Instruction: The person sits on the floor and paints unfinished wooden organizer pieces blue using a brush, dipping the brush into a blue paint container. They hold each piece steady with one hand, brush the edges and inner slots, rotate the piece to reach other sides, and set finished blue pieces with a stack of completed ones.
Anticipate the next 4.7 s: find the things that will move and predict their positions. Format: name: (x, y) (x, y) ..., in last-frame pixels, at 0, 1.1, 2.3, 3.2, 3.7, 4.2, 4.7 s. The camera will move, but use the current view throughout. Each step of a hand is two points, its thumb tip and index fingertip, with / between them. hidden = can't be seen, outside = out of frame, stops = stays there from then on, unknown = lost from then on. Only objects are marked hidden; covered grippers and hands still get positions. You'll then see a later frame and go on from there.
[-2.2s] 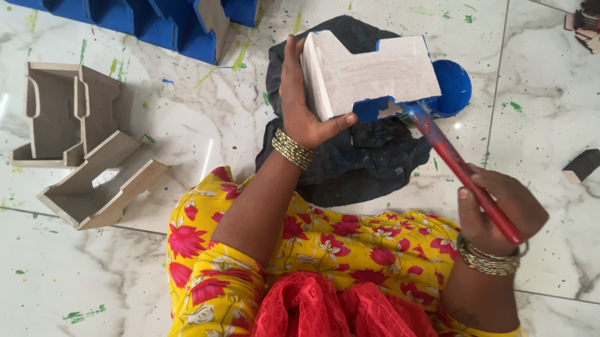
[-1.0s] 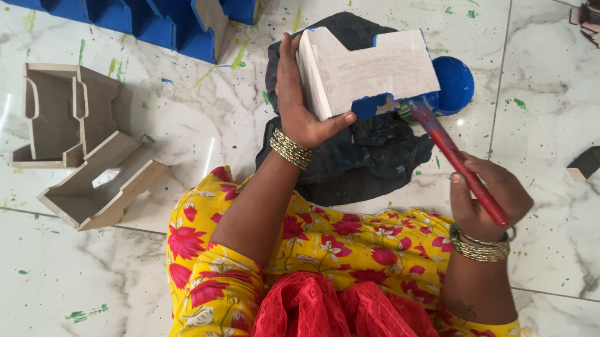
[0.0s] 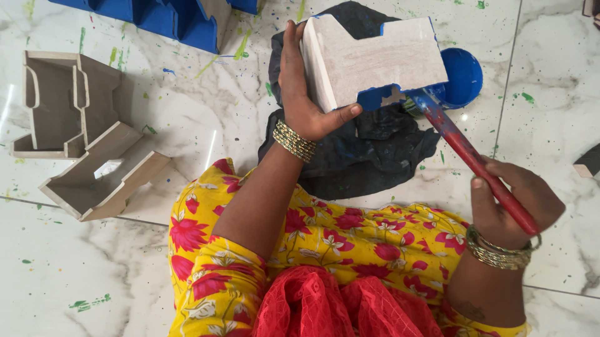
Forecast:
wooden organizer with blue-painted interior: (373, 64) (369, 60) (366, 61) (363, 57) (363, 57) stops
red-handled paintbrush: (472, 159) (484, 171) (468, 182) (473, 180) (470, 177) (477, 178) (476, 177)
left hand: (358, 108)/(285, 29) (354, 106)/(280, 28) (351, 107)/(279, 28) (346, 104)/(270, 28) stops
right hand: (478, 172)/(491, 169) (500, 195)/(517, 187) (487, 205)/(503, 196) (494, 205)/(508, 198) (491, 204)/(506, 197) (497, 204)/(513, 197) (497, 203)/(513, 194)

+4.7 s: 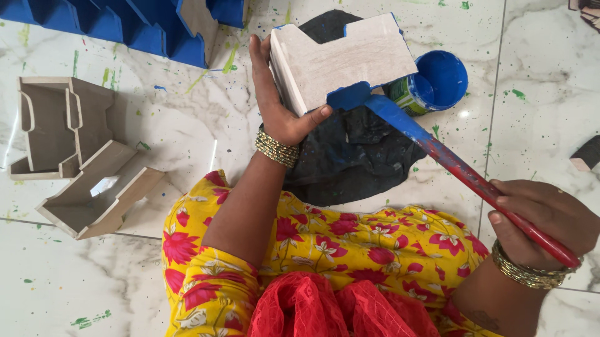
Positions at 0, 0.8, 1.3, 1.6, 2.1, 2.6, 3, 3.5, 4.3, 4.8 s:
wooden organizer with blue-painted interior: (342, 63) (344, 62) (346, 64) (347, 64) (343, 64) (340, 60) (333, 54) (339, 57) (336, 68) (337, 66)
red-handled paintbrush: (467, 178) (472, 179) (472, 169) (456, 155) (459, 164) (485, 161) (503, 125) (482, 119) (500, 120) (506, 123)
left hand: (330, 111)/(251, 44) (330, 111)/(251, 44) (332, 112)/(253, 44) (332, 113)/(253, 45) (330, 110)/(251, 43) (328, 110)/(247, 44) (315, 101)/(235, 44) (327, 106)/(249, 47) (323, 112)/(250, 50) (324, 111)/(251, 49)
right hand: (489, 202)/(504, 193) (490, 203)/(506, 194) (490, 192)/(505, 184) (467, 174)/(481, 166) (477, 189)/(491, 181) (506, 191)/(522, 187) (559, 167)/(568, 160) (492, 135)/(504, 127) (523, 132)/(532, 124) (539, 133)/(542, 126)

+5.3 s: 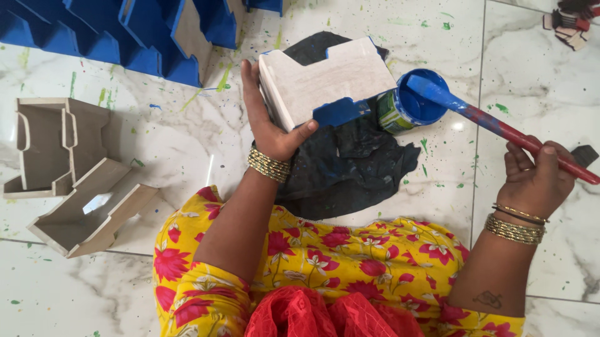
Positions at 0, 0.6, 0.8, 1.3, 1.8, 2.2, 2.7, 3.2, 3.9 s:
red-handled paintbrush: (500, 128) (469, 136) (466, 137) (463, 142) (461, 142) (465, 146) (468, 150) (469, 164) (451, 174)
right hand: (548, 150)/(551, 144) (504, 147)/(508, 147) (492, 152)/(503, 147) (490, 154)/(501, 153) (482, 157)/(493, 153) (486, 160)/(499, 157) (488, 166)/(499, 164) (497, 182)/(512, 178) (475, 195)/(486, 196)

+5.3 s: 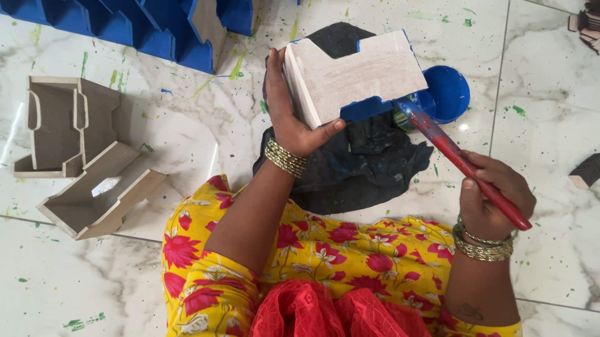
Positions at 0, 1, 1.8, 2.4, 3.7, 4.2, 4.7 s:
wooden organizer with blue-painted interior: (354, 78) (344, 71) (345, 71) (347, 72) (346, 72) (347, 72) (329, 68)
red-handled paintbrush: (461, 162) (457, 171) (464, 184) (438, 190) (431, 188) (440, 184) (532, 149)
left hand: (342, 123)/(269, 54) (335, 116)/(259, 51) (335, 116)/(259, 52) (338, 118)/(262, 52) (337, 118)/(260, 52) (337, 119)/(262, 51) (268, 79)/(259, 57)
right hand: (467, 174)/(477, 173) (484, 195)/(495, 195) (490, 208)/(501, 204) (460, 217)/(471, 209) (455, 213)/(463, 207) (466, 212)/(475, 207) (584, 217)/outside

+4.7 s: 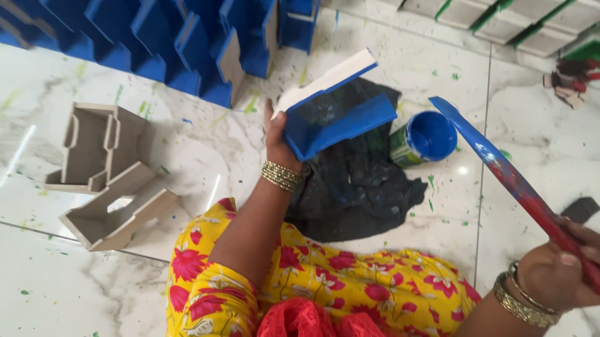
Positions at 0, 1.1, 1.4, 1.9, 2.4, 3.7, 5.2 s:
wooden organizer with blue-painted interior: (333, 108) (345, 114) (346, 114) (340, 151) (347, 172) (367, 122) (376, 129)
red-handled paintbrush: (518, 187) (512, 179) (512, 179) (512, 178) (513, 179) (516, 246) (426, 257)
left hand: (279, 114)/(271, 95) (281, 112)/(329, 113) (281, 112)/(329, 112) (275, 119)/(315, 99) (283, 125)/(326, 104) (325, 153)/(280, 85) (328, 174)/(283, 91)
right hand: (572, 253)/(587, 247) (554, 230)/(571, 228) (551, 228)/(573, 224) (561, 231)/(578, 227) (568, 230)/(581, 227) (597, 303)/outside (459, 298)/(491, 300)

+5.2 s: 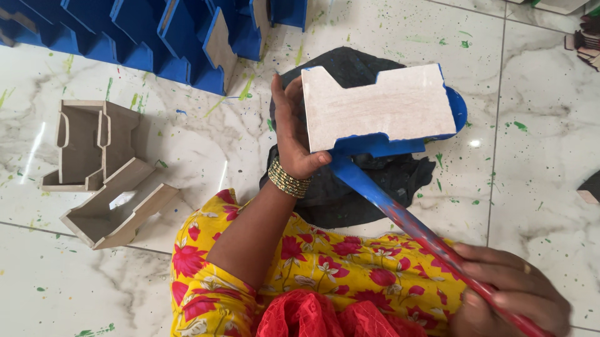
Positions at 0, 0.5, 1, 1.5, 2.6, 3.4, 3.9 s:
wooden organizer with blue-painted interior: (377, 110) (381, 113) (376, 109) (375, 109) (350, 118) (339, 148) (324, 155)
red-handled paintbrush: (433, 243) (433, 216) (447, 220) (450, 230) outside (530, 187) (524, 187)
left hand: (327, 161)/(276, 74) (334, 162)/(282, 80) (331, 157)/(278, 78) (331, 157)/(278, 78) (305, 86)/(322, 87) (318, 108)/(332, 134) (328, 117)/(315, 122)
right hand: (468, 285)/(502, 286) (444, 238)/(470, 236) (464, 244)/(497, 244) (470, 258)/(503, 257) outside (580, 219)/outside (561, 215)/(591, 218)

